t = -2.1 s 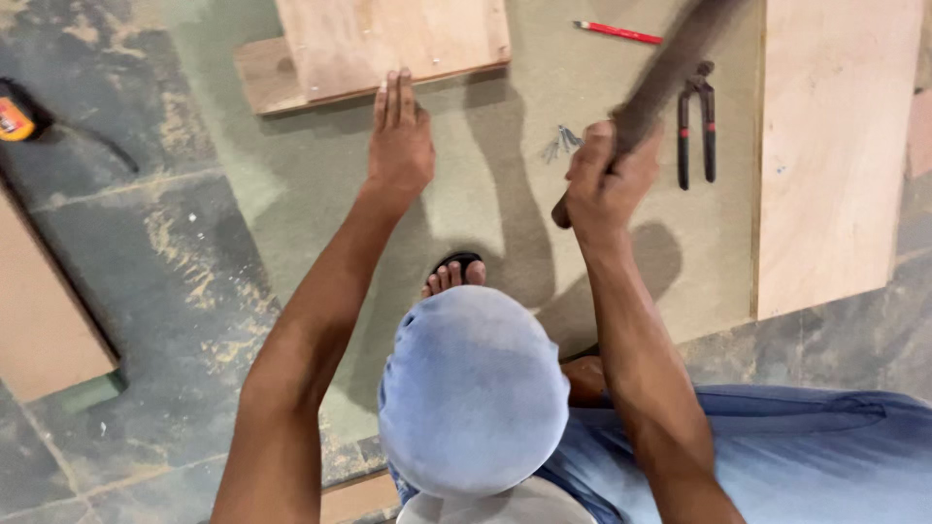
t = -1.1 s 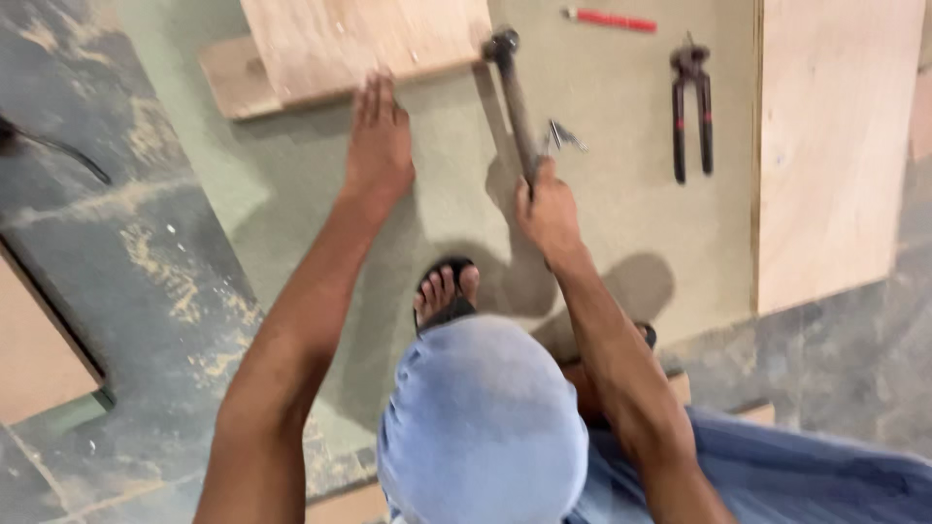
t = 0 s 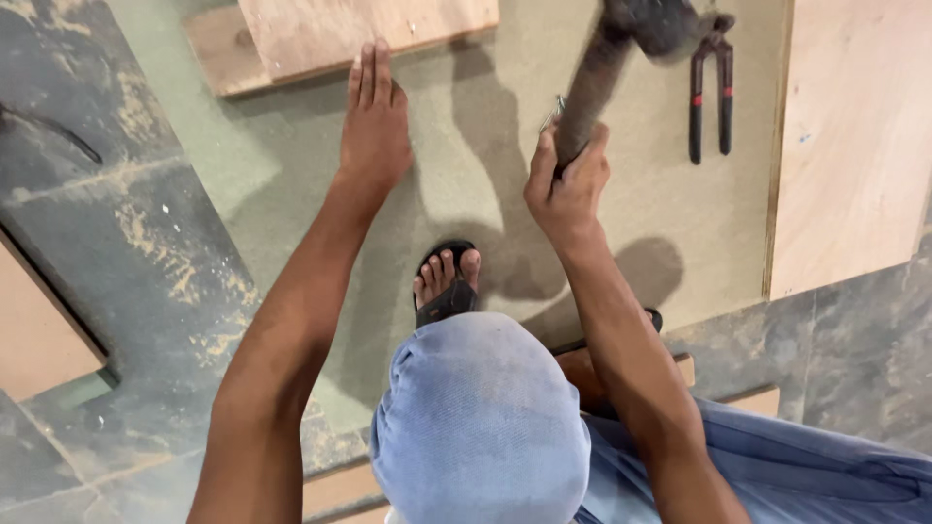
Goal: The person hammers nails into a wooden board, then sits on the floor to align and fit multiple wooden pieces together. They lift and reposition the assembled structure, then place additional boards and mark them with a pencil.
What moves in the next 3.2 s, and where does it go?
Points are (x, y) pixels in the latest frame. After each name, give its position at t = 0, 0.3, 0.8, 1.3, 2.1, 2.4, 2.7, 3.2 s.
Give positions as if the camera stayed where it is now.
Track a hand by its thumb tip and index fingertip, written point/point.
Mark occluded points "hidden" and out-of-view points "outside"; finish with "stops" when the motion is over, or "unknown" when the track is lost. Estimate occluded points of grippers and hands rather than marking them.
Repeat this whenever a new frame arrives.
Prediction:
ball-peen hammer with wooden handle: (597, 76) (536, 74) (624, 97) (460, 93) (462, 91) (543, 90) (495, 69) (483, 86)
plywood panel with nailed-on wooden blocks: (367, 23) (365, 27) outside outside (387, 16) (391, 28) (376, 31) (387, 45)
left hand: (392, 120)/(387, 76) (391, 125)/(389, 87) (388, 115)/(377, 86) (375, 131)/(370, 89) (377, 126)/(370, 85) (383, 119)/(375, 82) (379, 126)/(375, 84) (378, 119)/(373, 75)
right hand: (542, 140)/(560, 125) (531, 130)/(549, 118) (510, 127)/(521, 122) (478, 130)/(494, 114) (481, 139)/(496, 127) (494, 151)/(504, 139) (503, 146)/(519, 132) (496, 130)/(511, 120)

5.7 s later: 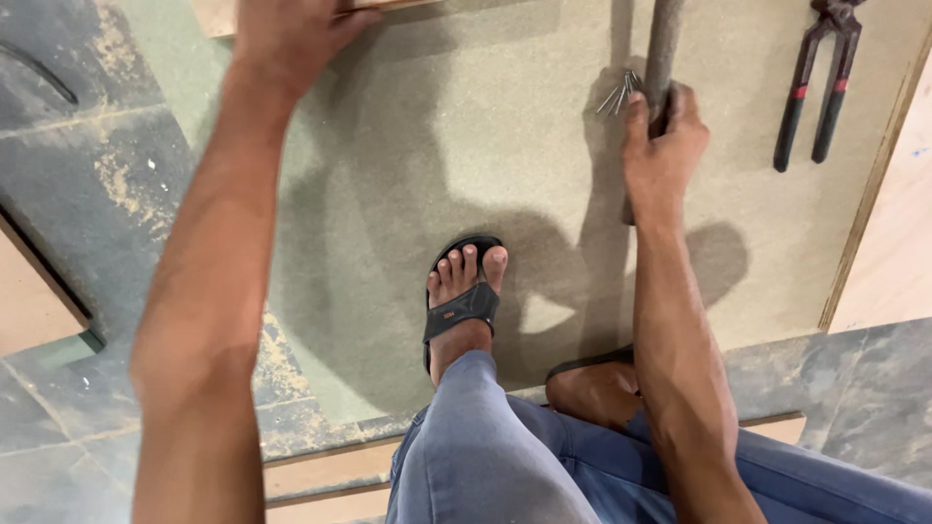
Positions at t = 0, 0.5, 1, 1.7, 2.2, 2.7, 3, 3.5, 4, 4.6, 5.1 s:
ball-peen hammer with wooden handle: (661, 65) (823, 51) (839, 89) stops
right hand: (638, 95)/(652, 91) (791, 91)/(832, 67) (617, 89)/(691, 45) (610, 61)/(674, 11) outside outside unknown

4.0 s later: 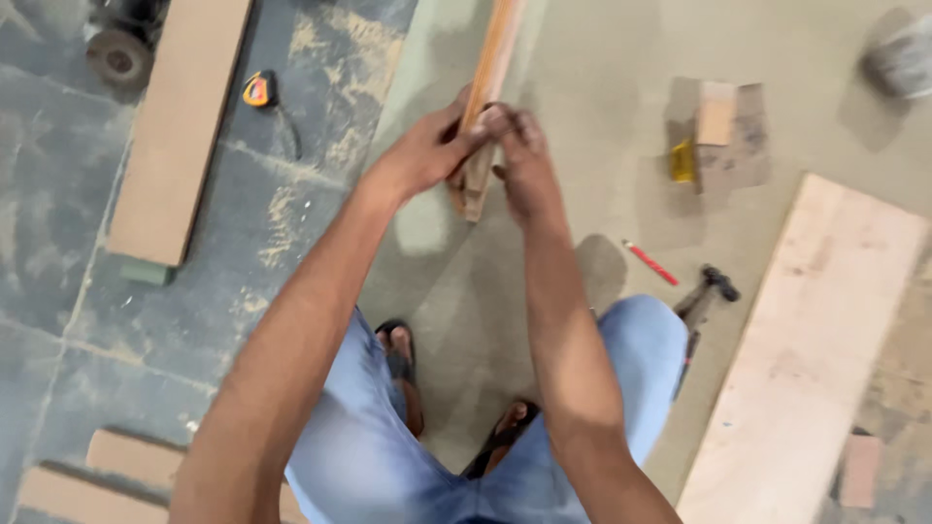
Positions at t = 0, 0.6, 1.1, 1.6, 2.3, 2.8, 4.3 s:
plywood panel with nailed-on wooden blocks: (495, 58) outside (422, 11) outside outside outside outside
left hand: (479, 132)/(474, 94) (443, 154)/(458, 119) (409, 138)/(411, 88) (442, 65)/(439, 29) outside outside (425, 102)/(419, 47)
right hand: (492, 118)/(490, 111) (464, 120)/(462, 121) (427, 107)/(424, 104) (439, 122)/(451, 99) outside outside (477, 130)/(471, 120)

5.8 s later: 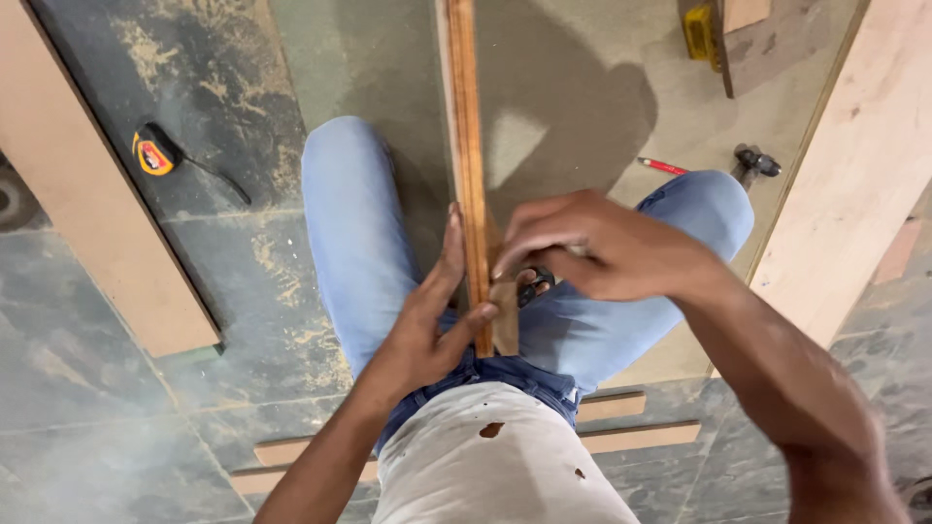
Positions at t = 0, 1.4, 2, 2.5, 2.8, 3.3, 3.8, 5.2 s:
plywood panel with nailed-on wooden blocks: (462, 102) (500, 145) (501, 167) (487, 170) (487, 179) (481, 185) (481, 188) (494, 202)
left hand: (494, 304)/(455, 213) (502, 274)/(478, 196) (498, 265)/(482, 196) (495, 252)/(471, 181) (495, 253)/(475, 181) (488, 251)/(465, 178) (487, 254)/(466, 183) (506, 289)/(475, 205)
right hand: (559, 252)/(507, 258) (531, 277)/(530, 255) (576, 202)/(565, 240) (572, 216)/(562, 231) (518, 335)/(544, 225) (508, 327)/(517, 237) (506, 328)/(517, 233) (580, 280)/(569, 304)

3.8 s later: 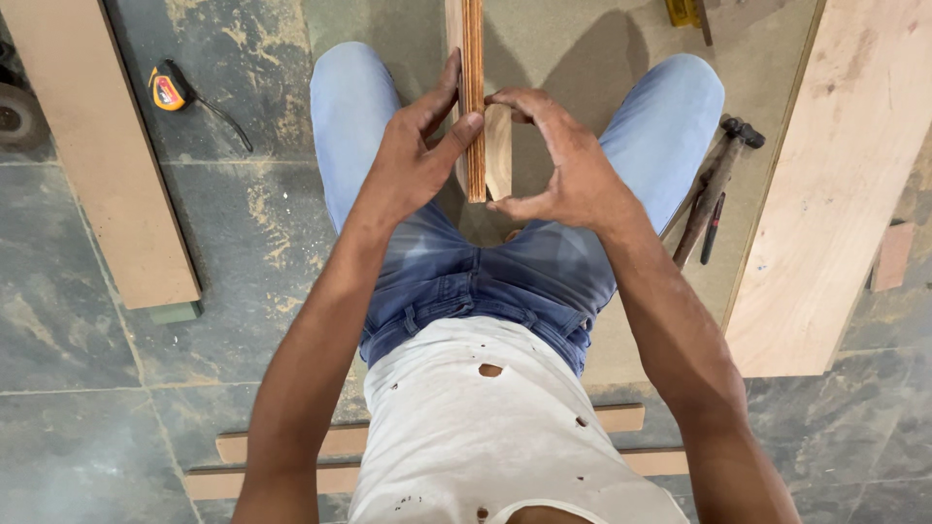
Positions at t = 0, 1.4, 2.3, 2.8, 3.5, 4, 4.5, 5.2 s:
plywood panel with nailed-on wooden blocks: (469, 51) (478, 43) (466, 56) (466, 20) (482, 32) (474, 29) (477, 16) outside
left hand: (476, 118)/(457, 62) (492, 140)/(464, 67) (486, 130)/(462, 68) (482, 117)/(457, 56) (490, 107)/(465, 35) (484, 102)/(461, 35) (484, 104)/(462, 38) (474, 107)/(456, 41)
right hand: (497, 208)/(503, 94) (564, 136)/(557, 179) (557, 193)/(559, 148) (543, 184)/(536, 152) (537, 161)/(523, 134) (544, 153)/(534, 169) (564, 149)/(533, 143) (497, 183)/(504, 132)

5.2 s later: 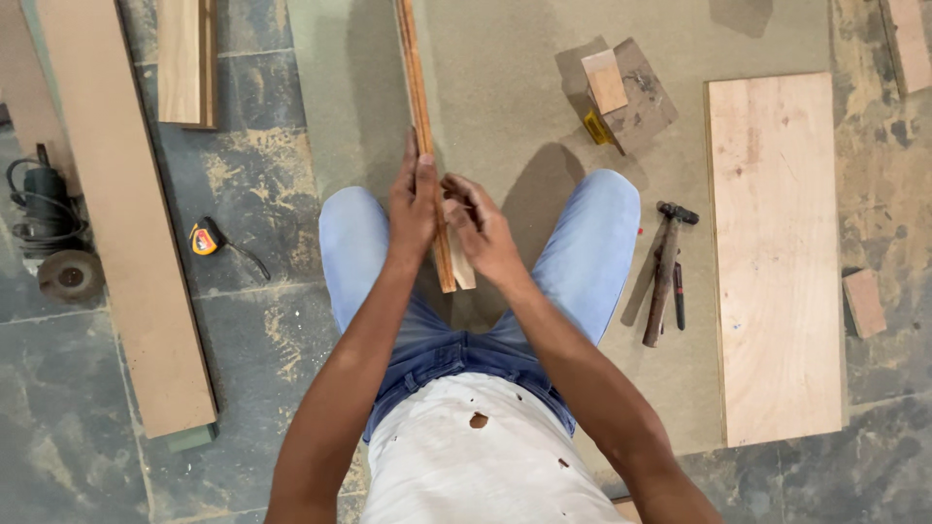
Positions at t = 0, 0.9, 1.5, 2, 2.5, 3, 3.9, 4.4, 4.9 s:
plywood panel with nailed-on wooden blocks: (415, 95) (413, 78) (427, 27) outside outside outside outside outside outside
left hand: (427, 163)/(412, 136) (428, 170)/(413, 140) (508, 108)/(473, 45) outside outside (342, 69)/(341, 95) outside outside outside
right hand: (449, 205)/(449, 177) (423, 301)/(460, 231) (584, 215)/(637, 134) unknown

